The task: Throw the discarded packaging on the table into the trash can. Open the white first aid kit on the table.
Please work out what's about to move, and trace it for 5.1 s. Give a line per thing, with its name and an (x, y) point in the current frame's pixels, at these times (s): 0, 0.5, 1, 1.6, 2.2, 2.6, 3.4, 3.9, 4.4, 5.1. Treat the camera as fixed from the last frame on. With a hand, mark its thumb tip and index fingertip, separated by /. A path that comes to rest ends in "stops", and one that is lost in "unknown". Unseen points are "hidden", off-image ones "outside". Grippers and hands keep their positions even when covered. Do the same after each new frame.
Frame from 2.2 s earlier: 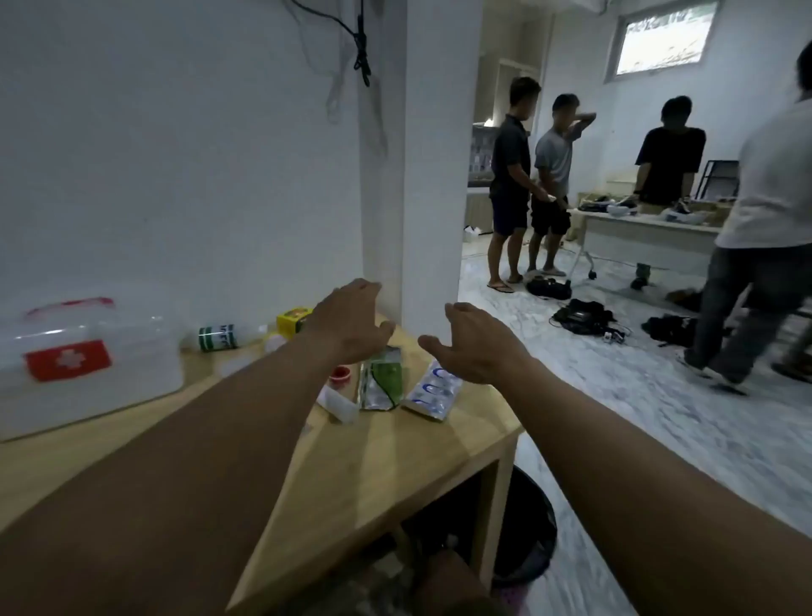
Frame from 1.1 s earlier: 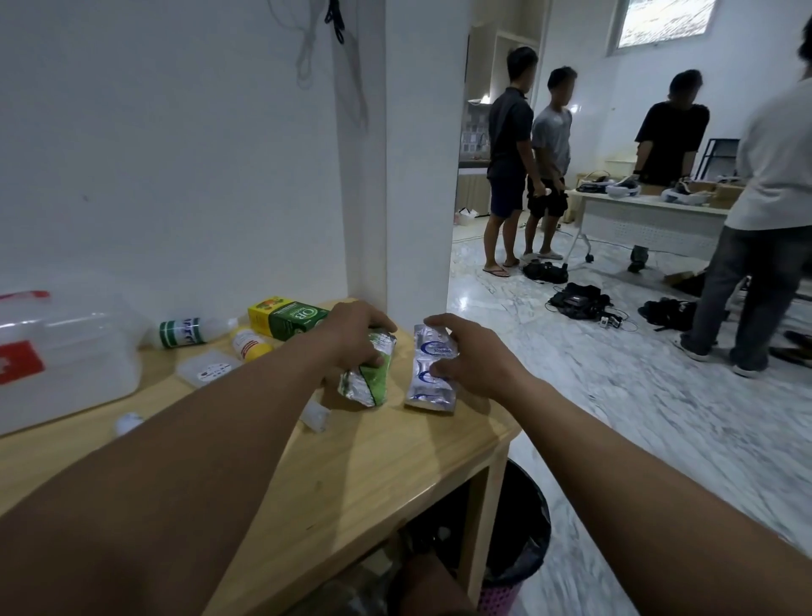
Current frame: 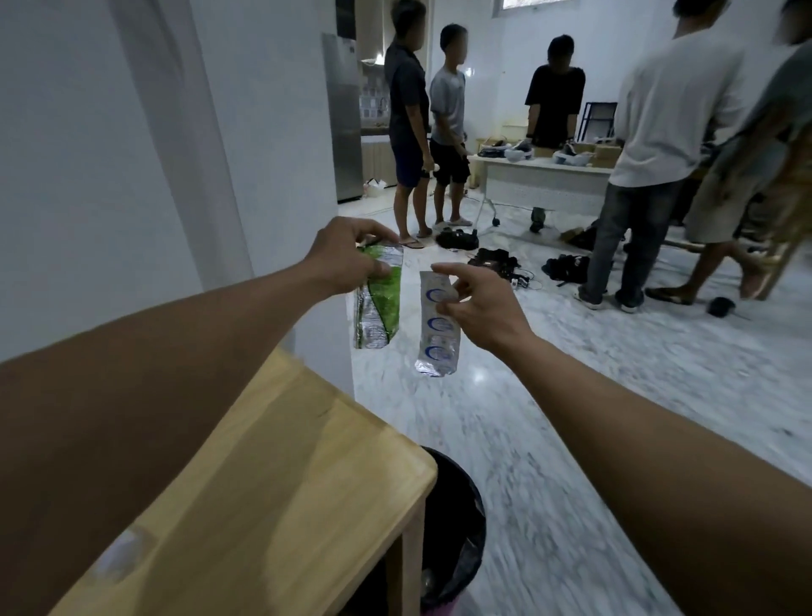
green and silver foil packet: (378, 297) (407, 366) hidden hidden hidden hidden hidden hidden hidden hidden
silver and blue pill strip: (438, 325) (449, 395) hidden hidden hidden hidden hidden hidden hidden hidden
left hand: (393, 273)/(399, 243) (420, 347)/(430, 336) (416, 386)/(418, 369) (327, 307)/(314, 265) outside outside outside outside unknown
right hand: (444, 307)/(433, 268) (456, 382)/(447, 355) (442, 415)/(446, 399) (370, 298)/(391, 269) outside outside outside outside outside outside

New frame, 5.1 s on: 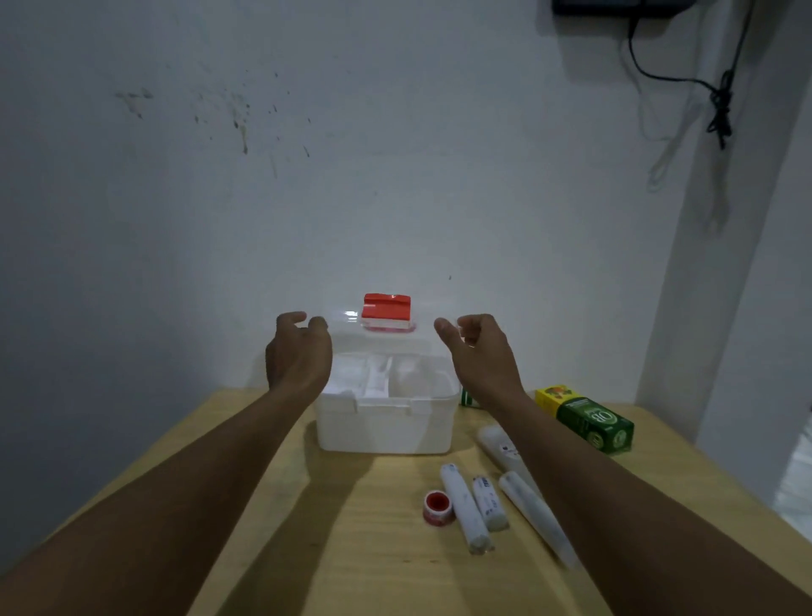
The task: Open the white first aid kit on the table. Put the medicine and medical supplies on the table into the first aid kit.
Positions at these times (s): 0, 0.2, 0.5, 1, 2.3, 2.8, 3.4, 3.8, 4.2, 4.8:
green and yellow carton: (586, 418) (586, 418) (586, 418) (586, 418) (565, 409) (559, 371) (435, 384) (414, 395) (409, 405) (409, 405)
left hand: (315, 320)/(303, 314) (316, 325)/(317, 303) (334, 325)/(320, 285) (336, 329)/(334, 312) (387, 396)/(371, 366) (355, 386)/(345, 360) (351, 390)/(345, 368) (350, 390)/(346, 369) (350, 385)/(351, 367) (359, 394)/(361, 372)
right hand: (441, 320)/(458, 319) (434, 339)/(453, 300) (439, 344)/(467, 296) (440, 352)/(460, 313) (588, 456)/(593, 429) (587, 390)/(587, 367) (456, 360)/(453, 348) (427, 395)/(420, 377) (446, 365)/(430, 363) (498, 449)/(511, 428)

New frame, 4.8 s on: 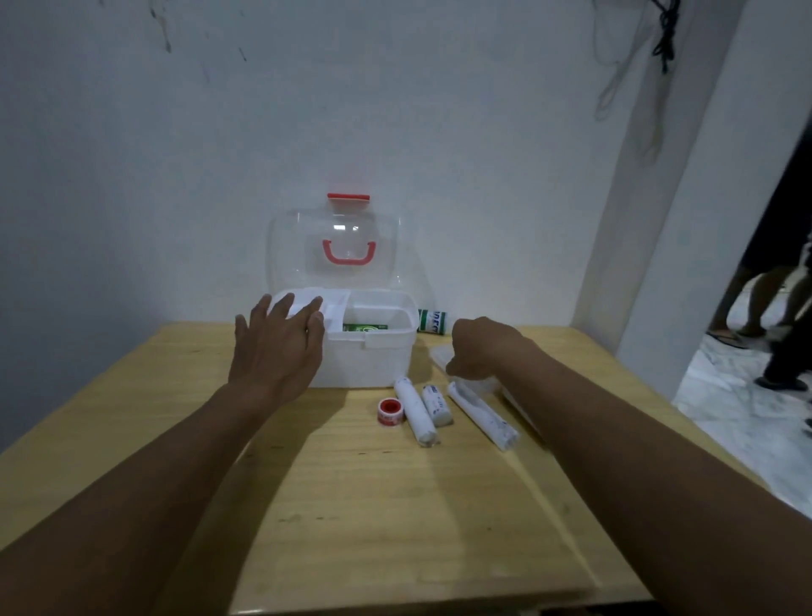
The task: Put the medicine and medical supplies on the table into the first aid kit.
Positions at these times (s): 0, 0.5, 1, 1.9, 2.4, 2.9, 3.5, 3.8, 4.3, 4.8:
flat clear packet with round label: (454, 363) (440, 342) (412, 283) (369, 318) hidden hidden hidden hidden hidden hidden
pair of long white gauze rolls: (487, 414) (487, 414) (487, 414) (487, 414) (487, 414) (487, 414) (492, 413) (480, 412) (484, 363) (390, 313)
left hand: (313, 314)/(315, 297) (314, 314)/(316, 297) (310, 311)/(313, 296) (309, 313)/(315, 302) (309, 308)/(311, 296) (339, 319)/(330, 296) (341, 324)/(328, 299) (342, 326)/(328, 300) (329, 313)/(322, 296) (308, 308)/(307, 294)
right hand: (447, 362)/(459, 345) (437, 347)/(458, 323) (414, 284)/(417, 273) (371, 301)/(374, 309) (384, 287)/(379, 297) (460, 355)/(473, 341) (502, 432)/(522, 416) (471, 411)/(508, 412) (502, 382)/(518, 366) (416, 313)/(410, 291)

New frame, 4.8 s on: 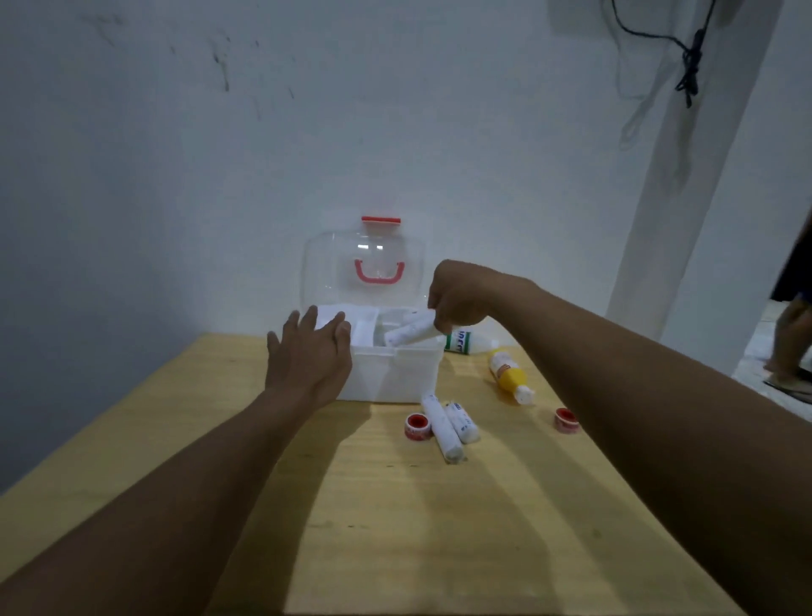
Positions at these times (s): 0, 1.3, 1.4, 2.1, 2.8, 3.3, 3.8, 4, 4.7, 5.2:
pair of long white gauze rolls: (417, 330) (400, 343) (401, 344) hidden hidden hidden hidden hidden hidden hidden
long and short white gauze rolls: (450, 425) (450, 425) (450, 425) (450, 425) (448, 432) (455, 424) (465, 389) (458, 332) (404, 340) hidden
right hand: (442, 331)/(437, 309) (420, 340)/(394, 332) (423, 340)/(392, 336) (395, 326)/(385, 329) (426, 423)/(452, 417) (462, 422)/(472, 418) (479, 414)/(486, 384) (479, 356)/(488, 330) (418, 343)/(404, 332) (393, 339)/(378, 338)

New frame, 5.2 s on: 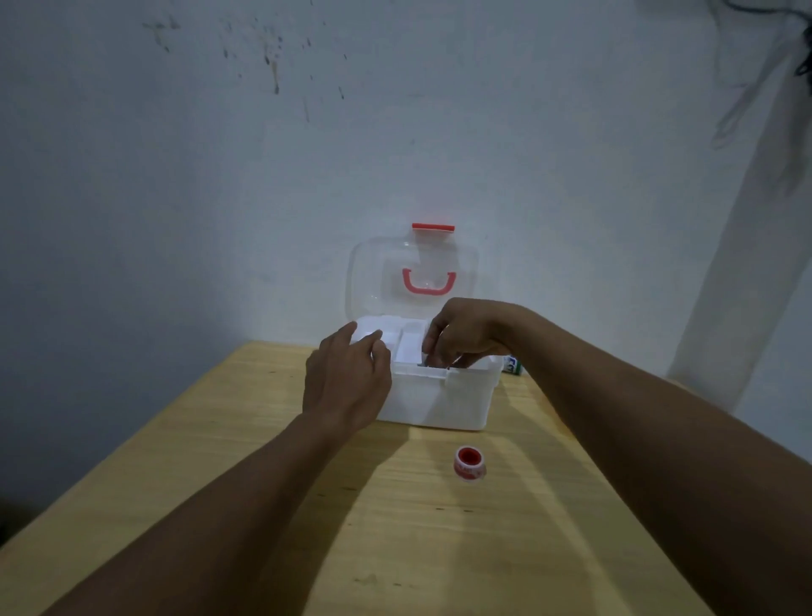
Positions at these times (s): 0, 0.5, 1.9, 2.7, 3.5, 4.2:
white bottle with green label: (513, 365) (513, 365) (494, 290) (477, 345) (490, 353) (490, 353)
yellow bottle with white cap: (578, 408) (578, 408) (578, 408) (578, 408) (581, 399) (491, 311)
left hand: (375, 340)/(375, 331) (411, 342)/(401, 329) (410, 343)/(399, 336) (408, 343)/(399, 338) (406, 341)/(396, 349) (392, 339)/(390, 338)
right hand: (444, 358)/(427, 356) (525, 314)/(521, 319) (493, 255)/(500, 240) (471, 309)/(473, 292) (580, 395)/(587, 383) (488, 263)/(500, 252)

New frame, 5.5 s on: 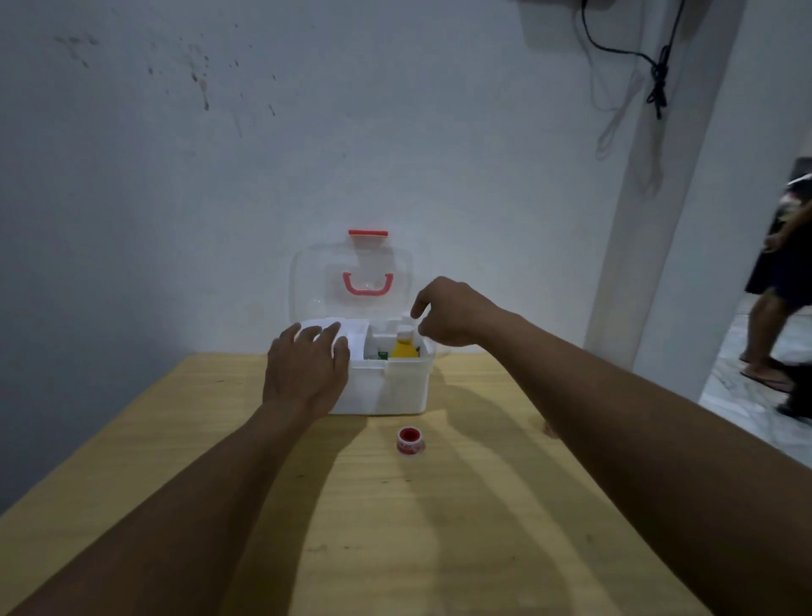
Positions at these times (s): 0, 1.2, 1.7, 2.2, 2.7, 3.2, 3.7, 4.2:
red and white tape roll: (410, 439) (410, 439) (389, 439) (342, 318) (308, 323) (307, 337) stops
red and white tape roll: (551, 429) hidden hidden hidden hidden (332, 332) stops
left hand: (337, 336)/(330, 329) (333, 335)/(340, 348) (312, 342)/(311, 330) (308, 342)/(295, 327) (311, 341)/(303, 329) (307, 341)/(305, 329) (298, 295)/(296, 280) (317, 252)/(300, 227)
right hand: (425, 319)/(416, 312) (485, 412)/(487, 401) (380, 441)/(404, 438) (331, 322)/(351, 324) (304, 326)/(309, 313) (328, 331)/(316, 311) (359, 254)/(353, 246) (403, 237)/(414, 234)

